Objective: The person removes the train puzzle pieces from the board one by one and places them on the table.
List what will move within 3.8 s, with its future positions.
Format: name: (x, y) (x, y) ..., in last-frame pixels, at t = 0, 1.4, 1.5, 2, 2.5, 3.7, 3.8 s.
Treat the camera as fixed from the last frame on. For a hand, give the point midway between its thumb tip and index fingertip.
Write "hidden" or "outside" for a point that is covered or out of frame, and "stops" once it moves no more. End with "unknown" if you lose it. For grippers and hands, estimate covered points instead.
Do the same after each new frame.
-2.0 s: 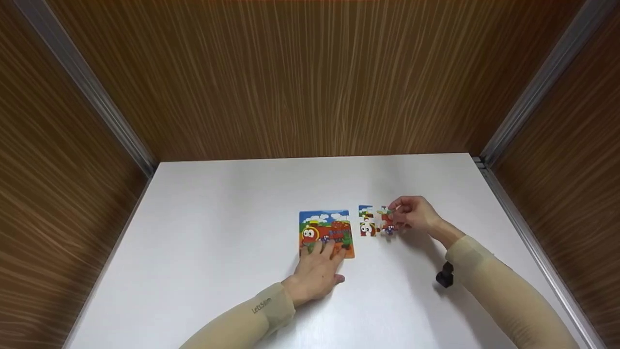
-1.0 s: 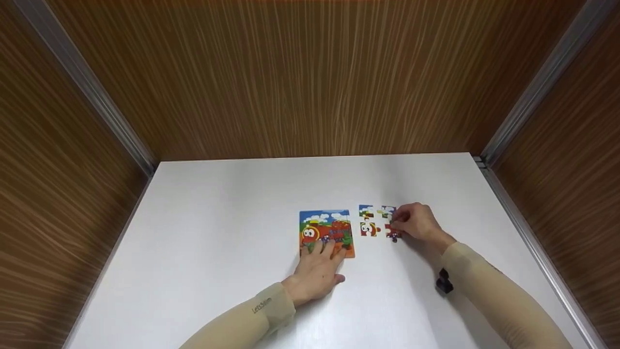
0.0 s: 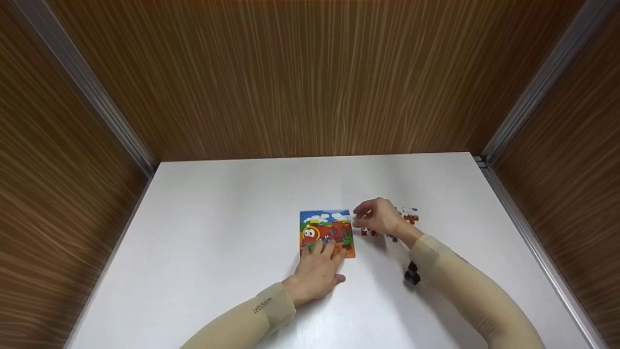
red puzzle piece with green edge: (341, 232) (340, 232) (339, 231) (348, 227) (389, 222) (416, 235) (416, 235)
right hand: (359, 216) (343, 227) (344, 226) (358, 215) (392, 215) (424, 228) (423, 228)

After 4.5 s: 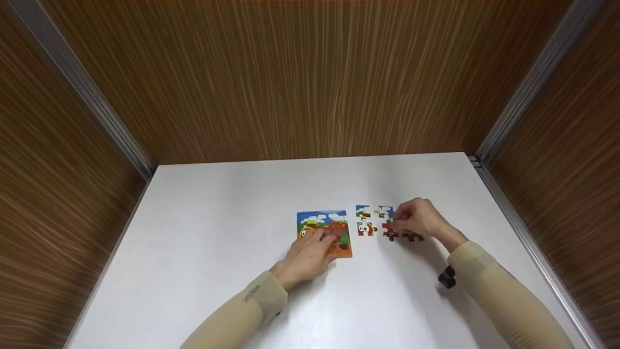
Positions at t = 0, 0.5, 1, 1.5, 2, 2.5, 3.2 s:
left hand: (342, 245) (318, 232) (314, 235) stops
right hand: (398, 222) (360, 227) (331, 236) (316, 242) (314, 244) (315, 243) (318, 234)

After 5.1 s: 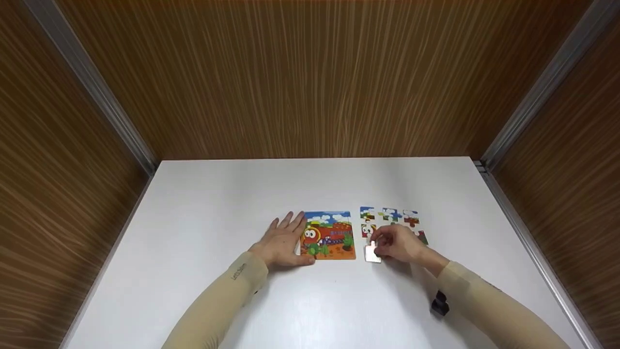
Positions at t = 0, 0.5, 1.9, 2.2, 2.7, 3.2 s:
right hand: (378, 245) (375, 246) (331, 243) stops

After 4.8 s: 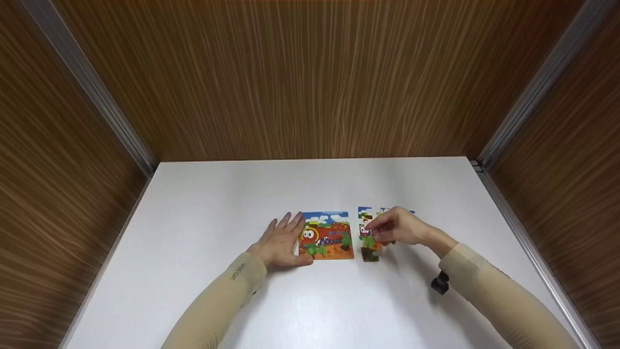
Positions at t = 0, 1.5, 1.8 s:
green and orange edge puzzle piece: (373, 243) (395, 256) (395, 256)
right hand: (375, 233) (395, 248) (395, 247)

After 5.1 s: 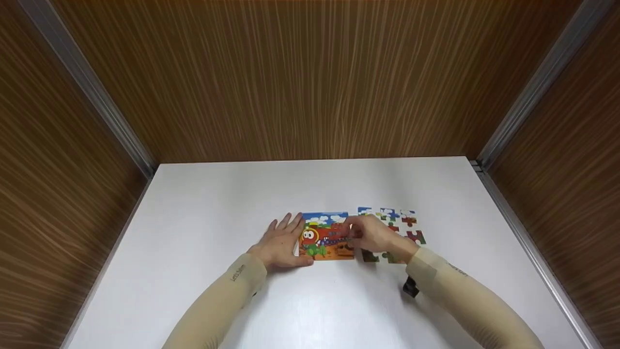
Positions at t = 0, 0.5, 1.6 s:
orange corner puzzle piece with cactus: (344, 247) (365, 244) (420, 252)
right hand: (350, 237) (369, 233) (424, 239)

